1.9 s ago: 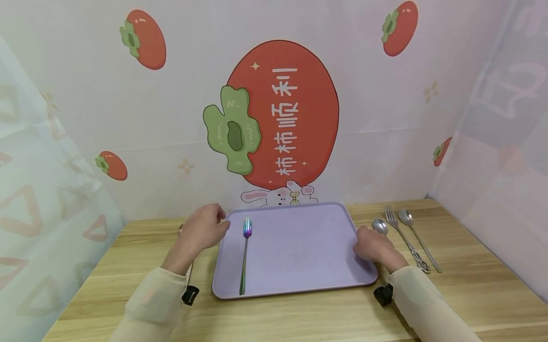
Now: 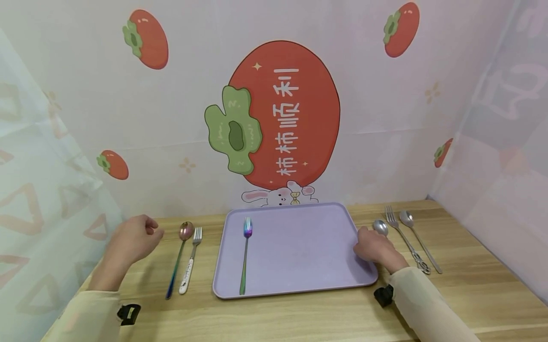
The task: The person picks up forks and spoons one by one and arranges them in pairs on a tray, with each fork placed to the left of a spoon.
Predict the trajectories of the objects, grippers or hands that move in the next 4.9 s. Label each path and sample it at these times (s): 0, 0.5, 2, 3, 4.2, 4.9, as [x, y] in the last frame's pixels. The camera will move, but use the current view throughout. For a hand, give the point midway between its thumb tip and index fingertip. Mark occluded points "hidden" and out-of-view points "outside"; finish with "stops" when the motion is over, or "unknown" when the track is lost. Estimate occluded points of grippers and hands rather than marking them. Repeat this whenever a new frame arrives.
iridescent long-handled spoon: [178, 258] [178, 258] [179, 257] [176, 259] [169, 242] [170, 236]
left hand: [153, 231] [165, 239] [171, 257] [169, 255] [161, 244] [160, 239]

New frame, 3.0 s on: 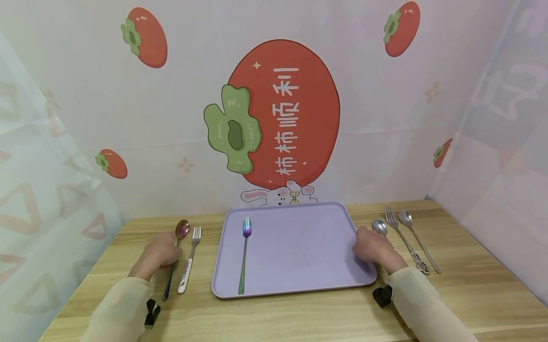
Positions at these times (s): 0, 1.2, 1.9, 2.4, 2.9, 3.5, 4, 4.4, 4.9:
iridescent long-handled spoon: [175, 258] [167, 242] [169, 236] [191, 235] [214, 231] [237, 231] [250, 236] [253, 239] [255, 248]
left hand: [168, 254] [159, 243] [158, 239] [183, 235] [203, 232] [230, 233] [244, 237] [249, 240] [250, 245]

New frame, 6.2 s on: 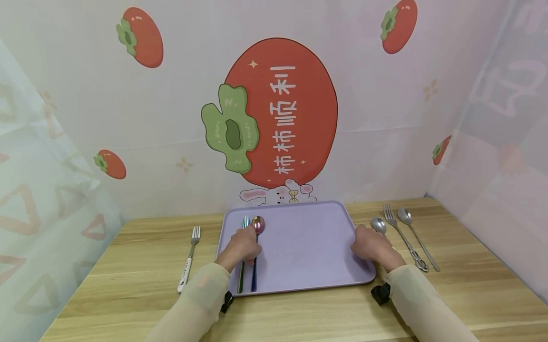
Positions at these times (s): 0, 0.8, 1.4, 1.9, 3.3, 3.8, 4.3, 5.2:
left hand: [250, 249] [251, 249] [245, 246] [245, 243] [214, 227] [191, 233] [180, 236] [185, 251]

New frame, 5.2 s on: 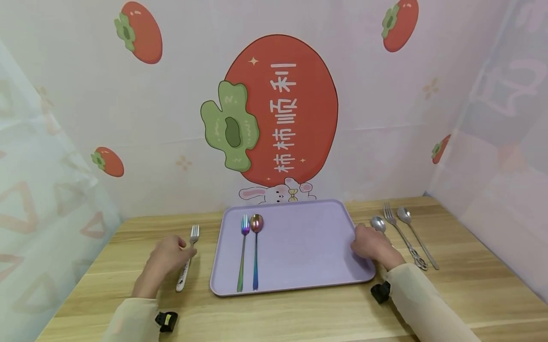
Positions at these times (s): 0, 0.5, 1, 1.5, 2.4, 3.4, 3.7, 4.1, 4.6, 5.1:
small white-handled fork: [188, 257] [188, 257] [186, 258] [185, 258] [179, 250] [176, 238] [176, 238] [180, 238] [191, 239] [211, 237]
left hand: [183, 249] [185, 262] [181, 268] [179, 265] [175, 261] [178, 248] [179, 250] [180, 251] [193, 252] [207, 250]

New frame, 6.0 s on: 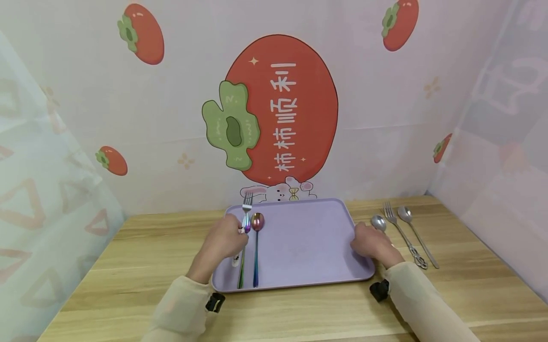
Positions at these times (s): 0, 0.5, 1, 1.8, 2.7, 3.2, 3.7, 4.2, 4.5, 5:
small white-handled fork: [242, 229] [256, 227] [272, 226] [282, 230] [282, 247] [283, 250] stops
left hand: [235, 240] [250, 236] [264, 237] [278, 240] [280, 252] [279, 253] [280, 251] [280, 250] [280, 249] [277, 256]

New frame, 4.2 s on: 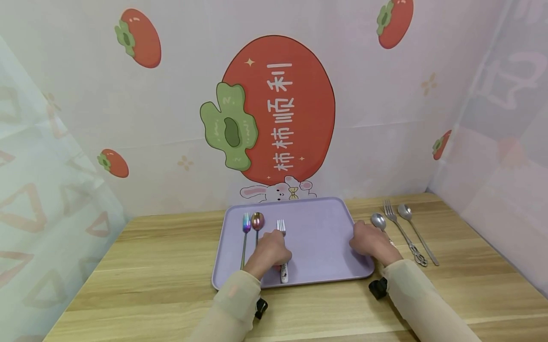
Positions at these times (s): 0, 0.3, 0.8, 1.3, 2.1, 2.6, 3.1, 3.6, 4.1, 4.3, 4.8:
left hand: [279, 249] [279, 248] [276, 255] [269, 253] [238, 241] [215, 241] [214, 248] [214, 252] stops

